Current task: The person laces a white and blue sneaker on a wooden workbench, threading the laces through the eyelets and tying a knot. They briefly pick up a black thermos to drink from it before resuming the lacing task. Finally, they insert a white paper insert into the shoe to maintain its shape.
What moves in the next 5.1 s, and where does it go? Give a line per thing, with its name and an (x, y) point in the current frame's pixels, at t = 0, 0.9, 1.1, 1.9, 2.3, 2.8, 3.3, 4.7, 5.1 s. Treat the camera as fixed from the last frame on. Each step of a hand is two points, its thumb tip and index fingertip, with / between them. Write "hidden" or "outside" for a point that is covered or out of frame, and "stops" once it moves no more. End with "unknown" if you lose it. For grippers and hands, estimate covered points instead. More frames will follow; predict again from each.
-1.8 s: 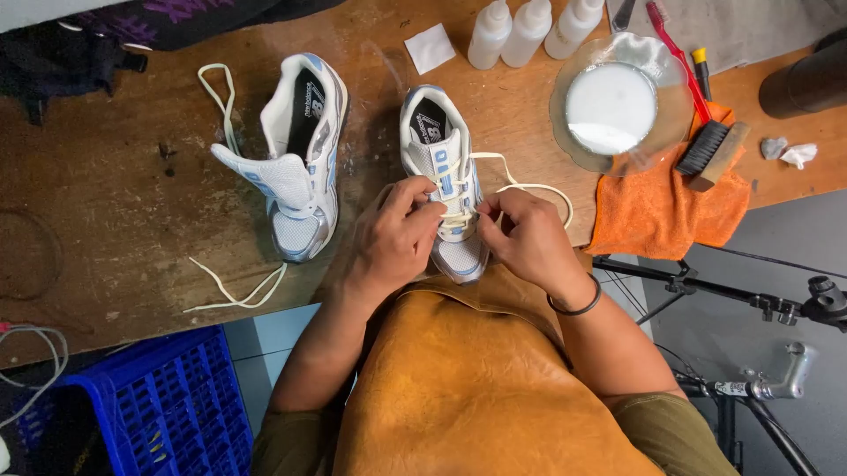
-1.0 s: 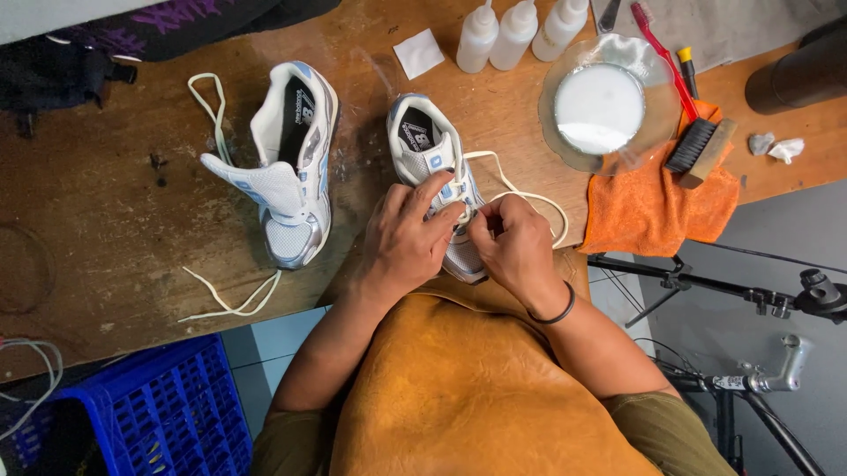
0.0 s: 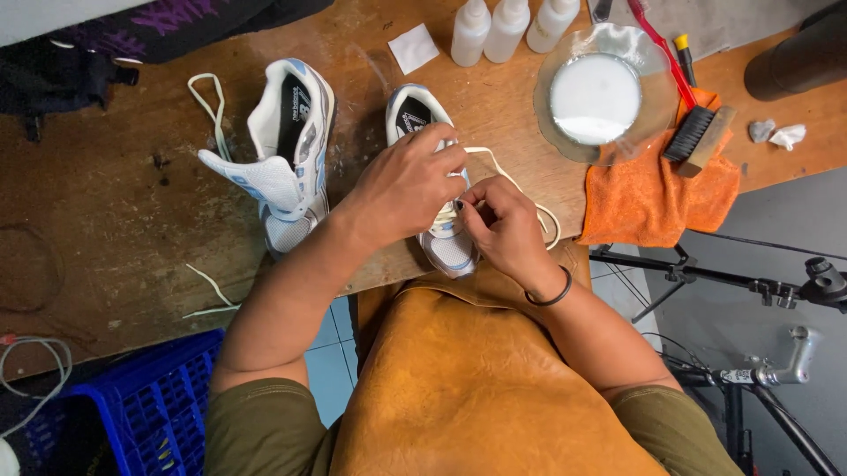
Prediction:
cream shoelace: (461, 202) (470, 208) (477, 211) (482, 202) (480, 202) (464, 202) (461, 208) (507, 206) (511, 209)
left hand: (454, 178)/(449, 191) (460, 174)/(451, 180) (441, 187)/(447, 193) (429, 203)/(429, 211) (430, 202)/(430, 208) (433, 204)/(432, 208) (439, 201)/(436, 205) (451, 198)/(435, 214) (456, 193)/(441, 202)
right hand: (462, 202)/(468, 205) (483, 213)/(486, 213) (491, 221)/(497, 219) (458, 232)/(465, 228) (463, 226)/(468, 223) (477, 199)/(481, 198) (459, 226)/(466, 222) (460, 220)/(463, 221) (456, 217)/(461, 217)

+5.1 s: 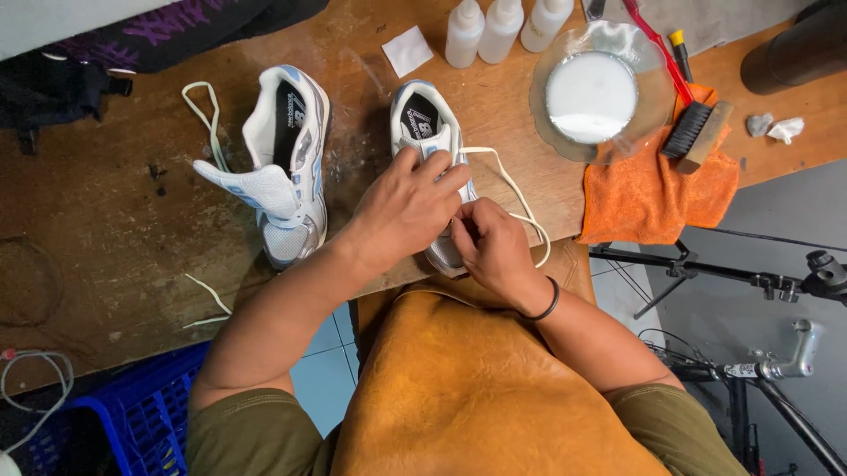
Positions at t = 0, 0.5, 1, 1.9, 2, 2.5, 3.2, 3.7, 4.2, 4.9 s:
cream shoelace: (511, 212) (512, 212) (498, 177) (554, 187) (537, 185) (483, 170) (468, 198) (498, 229) (482, 218) (460, 203)
left hand: (455, 197)/(440, 207) (459, 197)/(446, 203) (456, 190)/(445, 194) (429, 144)/(431, 136) (432, 146)/(436, 135) (426, 147)/(435, 130) (446, 205)/(433, 210) (446, 203)/(440, 200) (443, 216)/(443, 200) (456, 221)/(449, 201)
right hand: (456, 221)/(460, 221) (455, 218)/(463, 220) (456, 211)/(465, 210) (813, 187)/(798, 149) (703, 184)/(699, 174) (458, 216)/(451, 207) (475, 200)/(473, 193) (549, 214)/(541, 203) unknown

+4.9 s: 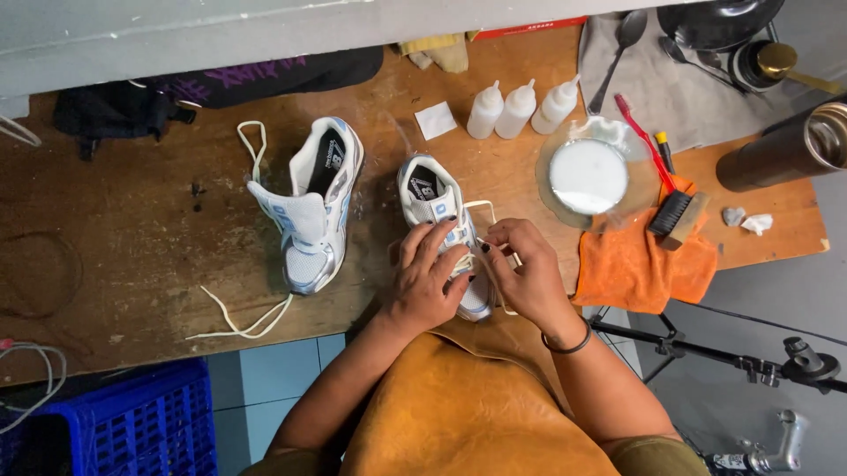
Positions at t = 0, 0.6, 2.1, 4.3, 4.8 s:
cream shoelace: (474, 251) (475, 266) (459, 252) hidden (525, 246)
left hand: (469, 266)/(465, 248) (466, 242)/(470, 234) (449, 232)/(451, 247) (468, 207)/(471, 198) (446, 213)/(454, 199)
right hand: (484, 247)/(487, 243) (484, 266)/(487, 266) (460, 252)/(463, 253) unknown

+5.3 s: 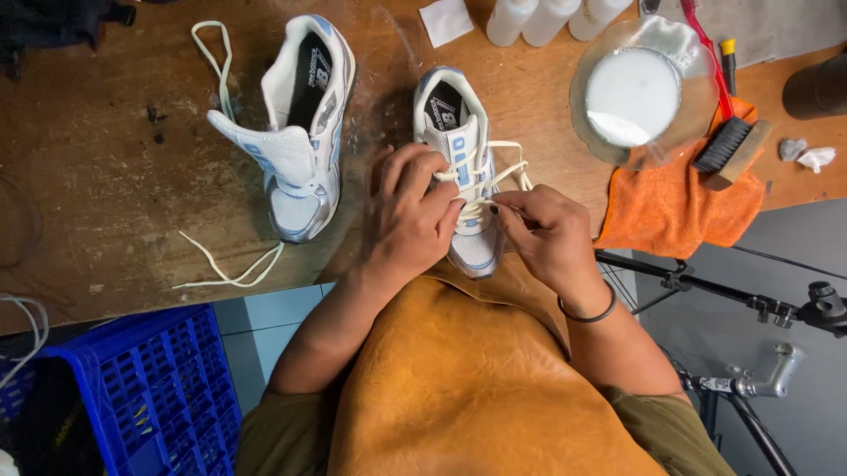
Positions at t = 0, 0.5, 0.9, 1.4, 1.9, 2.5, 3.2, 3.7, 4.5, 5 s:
cream shoelace: (484, 196) (482, 189) (480, 187) (488, 177) (490, 178) (483, 191) (472, 207) (480, 188) (476, 185) (469, 183)
left hand: (464, 194)/(451, 196) (459, 191)/(449, 200) (458, 190)/(449, 200) (452, 182)/(456, 194) (460, 180)/(452, 193) (457, 186)/(455, 191) (462, 206)/(462, 205) (457, 218)/(462, 214) (438, 188)/(447, 184) (443, 195)/(448, 192)
right hand: (496, 205)/(496, 195) (482, 208)/(483, 206) (482, 202)/(485, 200) (477, 199)/(479, 193) (478, 194)/(477, 193) (503, 200)/(502, 194) (481, 211)/(479, 208) (469, 226)/(470, 227) (464, 210)/(469, 204) (474, 213)/(477, 206)

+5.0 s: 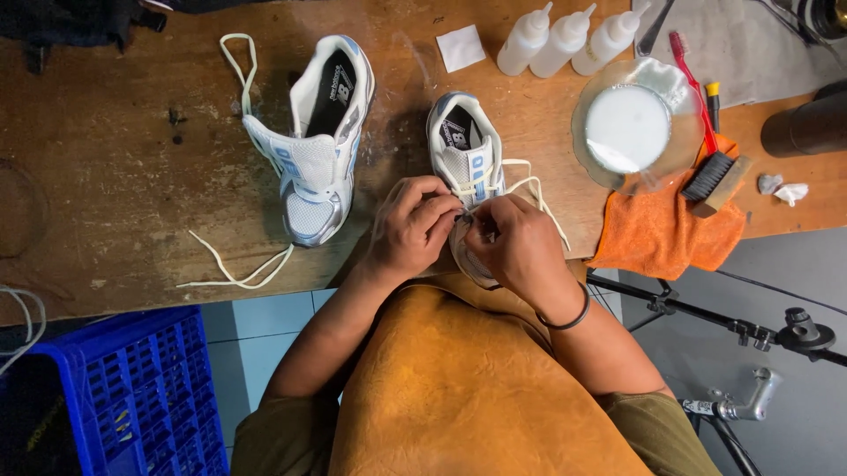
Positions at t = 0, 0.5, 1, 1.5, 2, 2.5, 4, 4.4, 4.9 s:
white and blue sneaker: (471, 188) (471, 188) (471, 188) (475, 187) (476, 190) (471, 203) (477, 204) (475, 205) (472, 197)
cream shoelace: (479, 198) (479, 199) (477, 195) (472, 195) (453, 204) (392, 202) (474, 221) (470, 222) (463, 212)
left hand: (457, 207)/(461, 204) (456, 207)/(461, 204) (443, 198)/(462, 200) (450, 198)/(460, 204) (403, 185)/(411, 190) (68, 202)/(39, 200) (465, 220)/(463, 226) (439, 203)/(460, 200) (447, 197)/(446, 195)
right hand: (481, 227)/(485, 220) (479, 227)/(483, 223) (475, 217)/(472, 213) (475, 208)/(469, 204) (516, 164)/(475, 153) (504, 168)/(497, 178) (494, 233)/(486, 220) (481, 232)/(482, 227) (475, 223)/(478, 224)

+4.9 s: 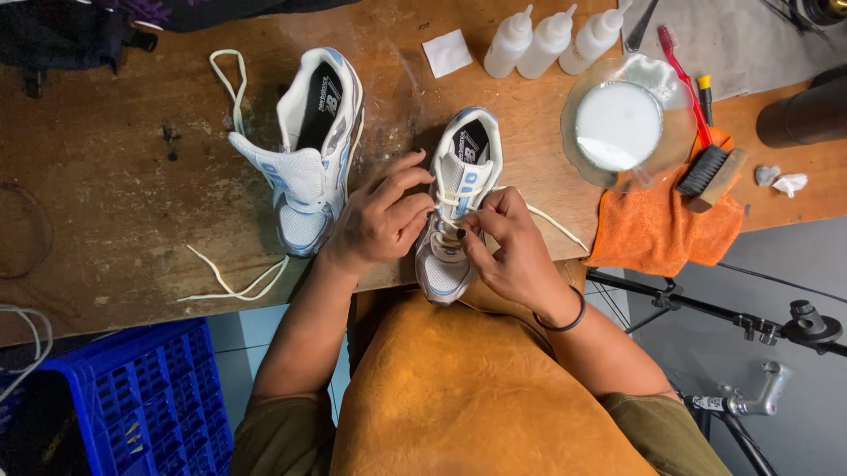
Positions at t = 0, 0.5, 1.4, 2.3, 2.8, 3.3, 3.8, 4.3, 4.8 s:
cream shoelace: (451, 219) (455, 220) (459, 229) (389, 239) (397, 216) (426, 203) (439, 206) (442, 201) (450, 204)
left hand: (435, 206)/(433, 203) (447, 206)/(439, 203) (431, 205)/(430, 201) (130, 368)/(138, 353) (286, 261)/(282, 248) (439, 219)/(445, 222) (431, 210)/(432, 217) (430, 205)/(432, 204) (440, 198)/(441, 204)
right hand: (464, 230)/(468, 230) (464, 230)/(470, 225) (484, 240)/(489, 208) (485, 231)/(485, 204) (482, 229)/(488, 201) (477, 227)/(483, 200) (462, 232)/(469, 207) stops

